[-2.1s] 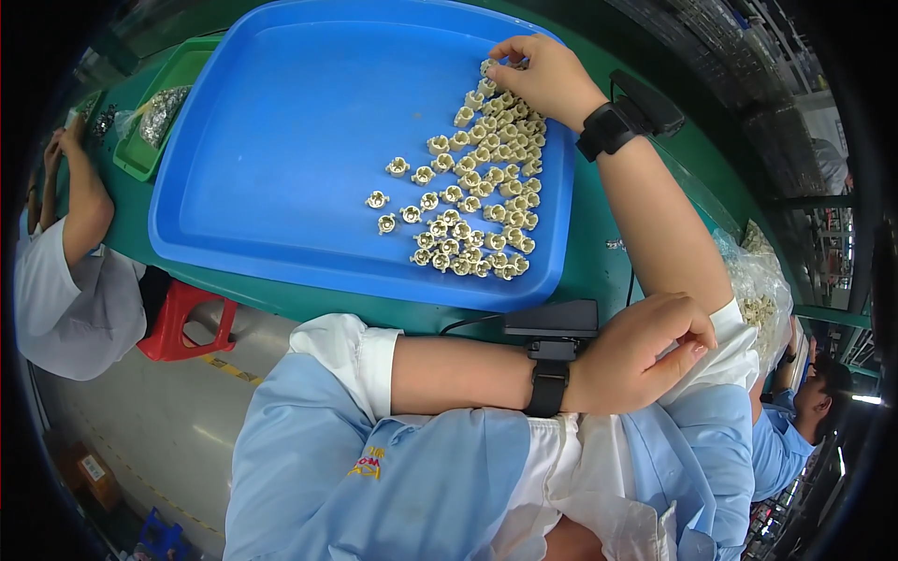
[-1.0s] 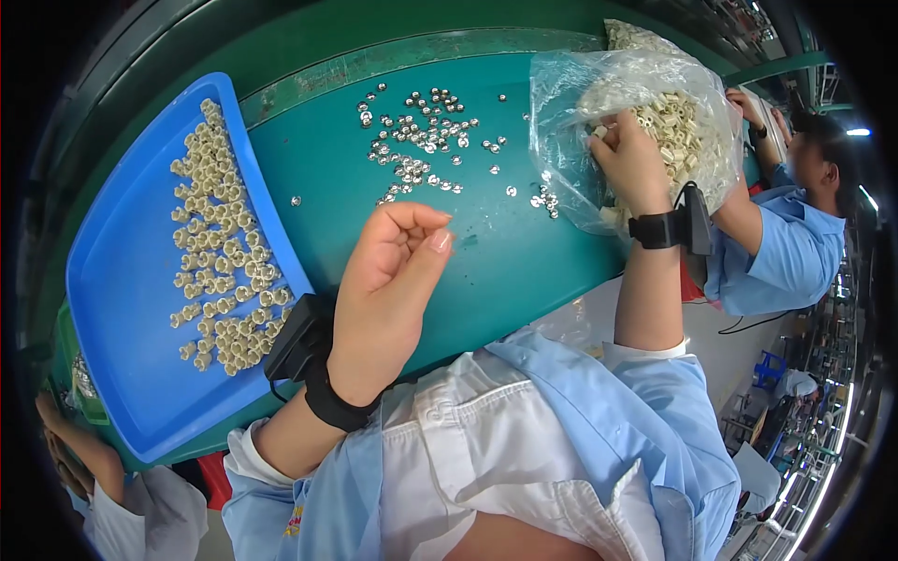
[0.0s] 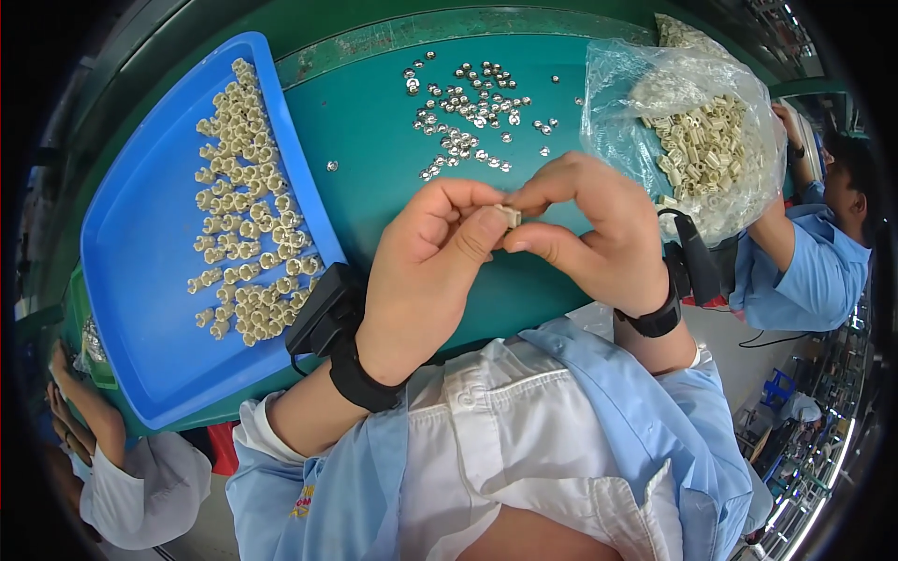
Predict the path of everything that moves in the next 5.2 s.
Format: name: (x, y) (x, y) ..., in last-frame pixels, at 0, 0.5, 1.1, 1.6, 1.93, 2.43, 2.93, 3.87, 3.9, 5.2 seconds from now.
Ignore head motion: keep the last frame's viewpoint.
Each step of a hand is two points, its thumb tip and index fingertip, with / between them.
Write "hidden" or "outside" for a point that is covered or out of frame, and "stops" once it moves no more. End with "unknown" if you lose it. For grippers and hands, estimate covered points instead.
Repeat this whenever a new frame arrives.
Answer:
cream plastic socket housing: (508, 216) (488, 200) (462, 181) (466, 186) (464, 189) (465, 196) (492, 228) (316, 98) (297, 101) hidden
small silver metal contact: hidden hidden hidden (503, 167) (486, 183) (474, 193) hidden hidden hidden hidden
right hand: (527, 218)/(530, 196) (518, 166)/(521, 157) (525, 160)/(529, 155) (523, 177)/(508, 162) (501, 175)/(487, 166) (487, 192)/(484, 191) (498, 228)/(493, 203) (343, 97)/(333, 76) (317, 98)/(311, 78) (637, 118)/(634, 110)

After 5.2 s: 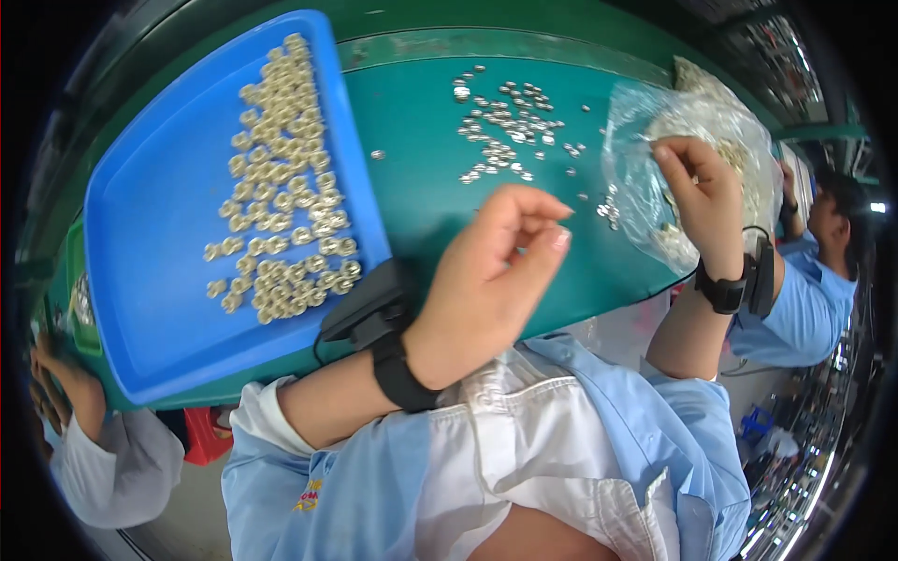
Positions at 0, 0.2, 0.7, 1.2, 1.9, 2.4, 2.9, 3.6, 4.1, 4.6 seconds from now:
cream plastic socket housing: hidden hidden (675, 180) (533, 190) (494, 163) (502, 177) (501, 175) (504, 179) (519, 186) (518, 192)
small silver metal contact: hidden hidden hidden hidden hidden (532, 133) (518, 131) (514, 170) hidden hidden
left hand: (560, 237)/(560, 213) (543, 227)/(545, 211) (538, 220)/(541, 206) (539, 199)/(529, 173) (478, 165)/(486, 144) (491, 175)/(496, 156) (486, 176)/(491, 157) (499, 185)/(494, 166) (515, 198)/(503, 182) (516, 207)/(501, 192)
right hand: (659, 153)/(656, 146) (672, 204)/(677, 194) (665, 195)/(672, 177) (547, 214)/(545, 180) (517, 151)/(515, 136) (550, 137)/(535, 126) (536, 132)/(523, 124) (528, 172)/(517, 167) (535, 187)/(528, 178) (537, 195)/(534, 181)

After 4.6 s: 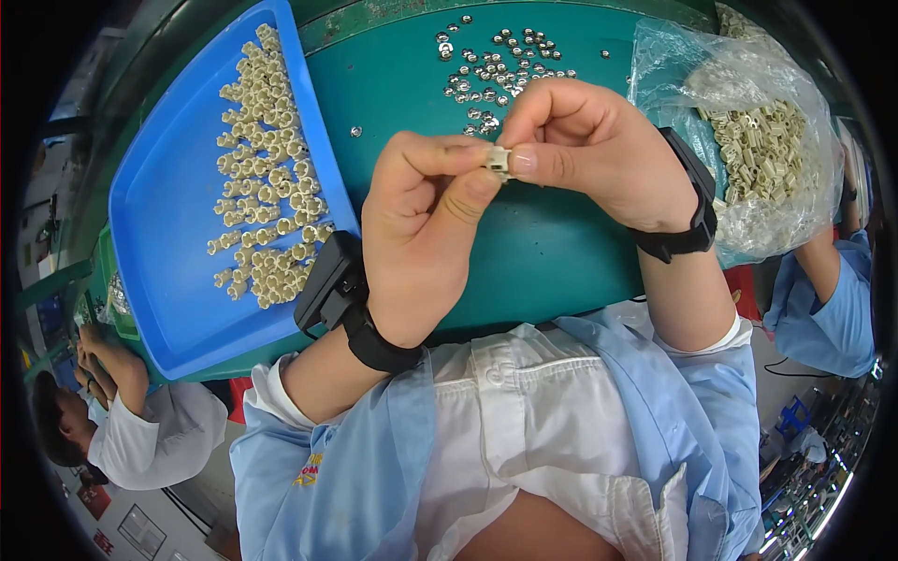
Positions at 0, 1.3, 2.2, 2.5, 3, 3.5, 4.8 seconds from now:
cream plastic socket housing: (497, 163) (520, 208) (478, 157) (497, 141) (319, 76) (260, 66) hidden
left hand: (496, 181)/(474, 165) (529, 226)/(517, 219) (430, 133)/(482, 119) (451, 145)/(500, 132) (506, 182)/(531, 159) (517, 174)/(535, 168) (515, 187)/(525, 175)
right hand: (519, 166)/(520, 147) (543, 203)/(482, 161) (486, 173)/(473, 137) (499, 157)/(490, 119) (263, 46)/(264, 27) (250, 57)/(245, 47) (707, 182)/(718, 161)

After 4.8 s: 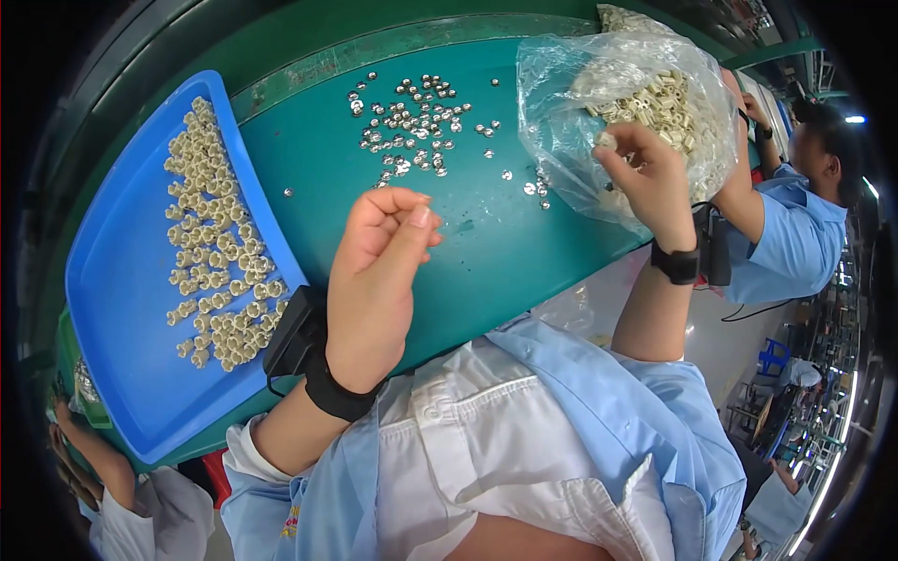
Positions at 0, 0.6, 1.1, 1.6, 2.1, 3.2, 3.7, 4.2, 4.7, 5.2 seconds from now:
cream plastic socket housing: (605, 142) (403, 197) (385, 190) (399, 190) (404, 192) (396, 194) (425, 113) (178, 117) (181, 115) hidden
small silver metal contact: hidden hidden hidden (434, 147) (408, 178) hidden hidden hidden hidden hidden
left hand: (420, 212)/(427, 201) (383, 196)/(393, 177) (359, 188)/(374, 181) (375, 188)/(391, 174) (384, 189)/(402, 176) (371, 197)/(396, 177) (399, 192)/(408, 179) (424, 201)/(425, 185) (440, 205)/(448, 192) (437, 209)/(440, 194)
right hand: (599, 165)/(606, 144) (461, 188)/(447, 160) (453, 151)/(447, 141) (454, 143)/(443, 143) (425, 174)/(413, 172) (414, 213)/(409, 181) (428, 130)/(427, 106) (183, 111)/(194, 97) (181, 116)/(187, 104) (189, 94)/(197, 84)

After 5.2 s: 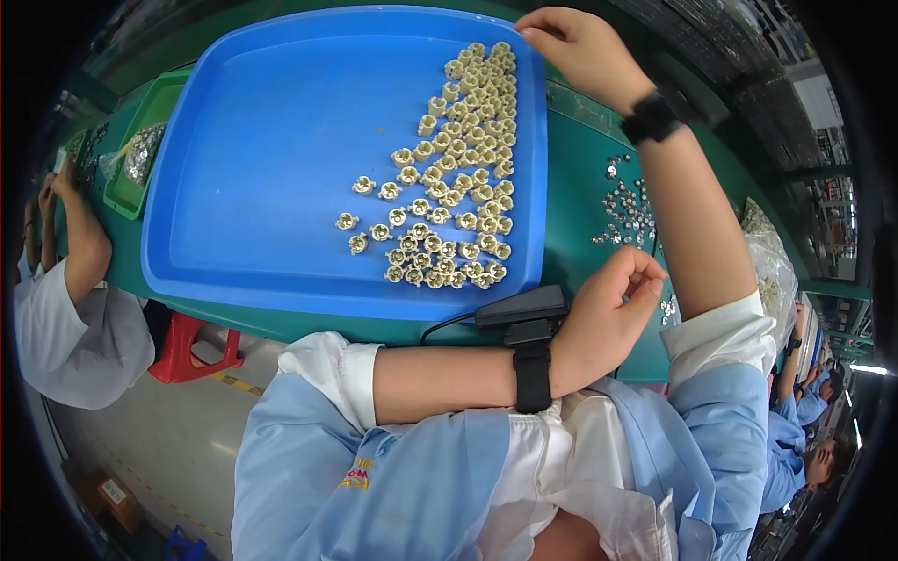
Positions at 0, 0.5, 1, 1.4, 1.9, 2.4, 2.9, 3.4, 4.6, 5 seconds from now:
cream plastic socket housing: hidden hidden (714, 301) (680, 300) (644, 278) (645, 304) (645, 299) (641, 249) (643, 252) (646, 259)
small silver metal contact: hidden hidden hidden hidden hidden hidden (639, 232) (658, 246) hidden hidden
left hand: (658, 288)/(662, 280) (646, 279)/(646, 267) (636, 284)/(635, 275) (652, 304)/(653, 296) (646, 286)/(645, 267) (647, 309)/(647, 297) (648, 305)/(648, 292) (639, 250)/(642, 237) (640, 260)/(646, 240) (640, 246)/(648, 241)
right hand: (533, 39)/(531, 35) (735, 295)/(734, 289) (710, 303)/(721, 296) (677, 310)/(701, 292) (669, 257)/(678, 242) (638, 245)/(644, 237) (645, 237)/(649, 231) (667, 249)/(665, 237) (654, 262)/(652, 247) (640, 274)/(663, 249)

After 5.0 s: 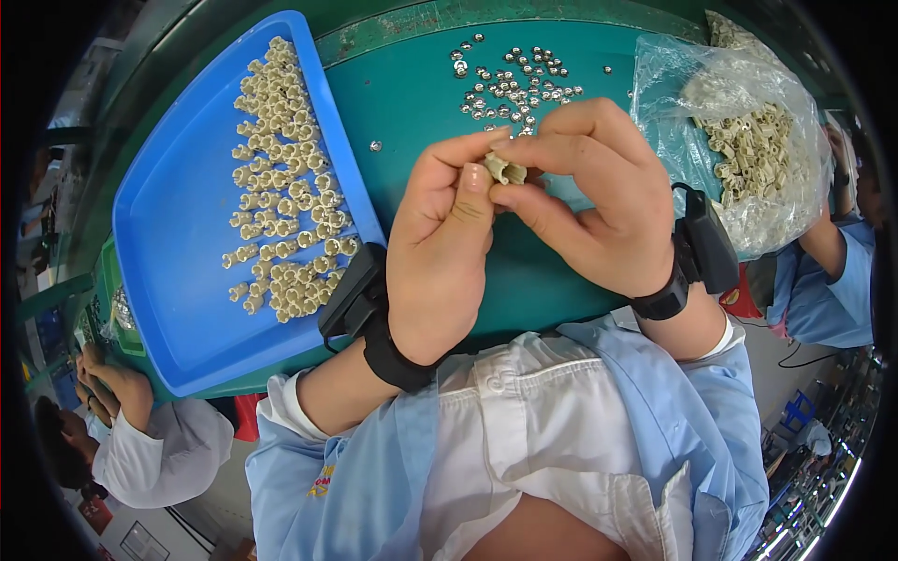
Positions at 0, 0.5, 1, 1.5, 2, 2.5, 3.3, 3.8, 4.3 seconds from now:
cream plastic socket housing: (504, 170) (317, 48) (273, 41) hidden hidden hidden hidden hidden hidden
cream plastic socket housing: hidden hidden hidden hidden hidden (719, 147) (535, 213) (518, 189) (517, 191)
left hand: (477, 161)/(504, 139) (515, 177)/(521, 160) (560, 201)/(564, 183) (529, 190)/(530, 166) (514, 196)/(515, 173) (512, 195)/(515, 176) (515, 189)/(538, 180) (492, 168)/(512, 164) (497, 179)/(507, 170)
right hand: (516, 191)/(514, 144) (324, 49)/(319, 29) (269, 44)/(275, 29) outside (731, 187)/(739, 176) (710, 162)/(723, 149) (565, 102)/(559, 83) (561, 87)/(564, 83) (556, 107)/(556, 103)

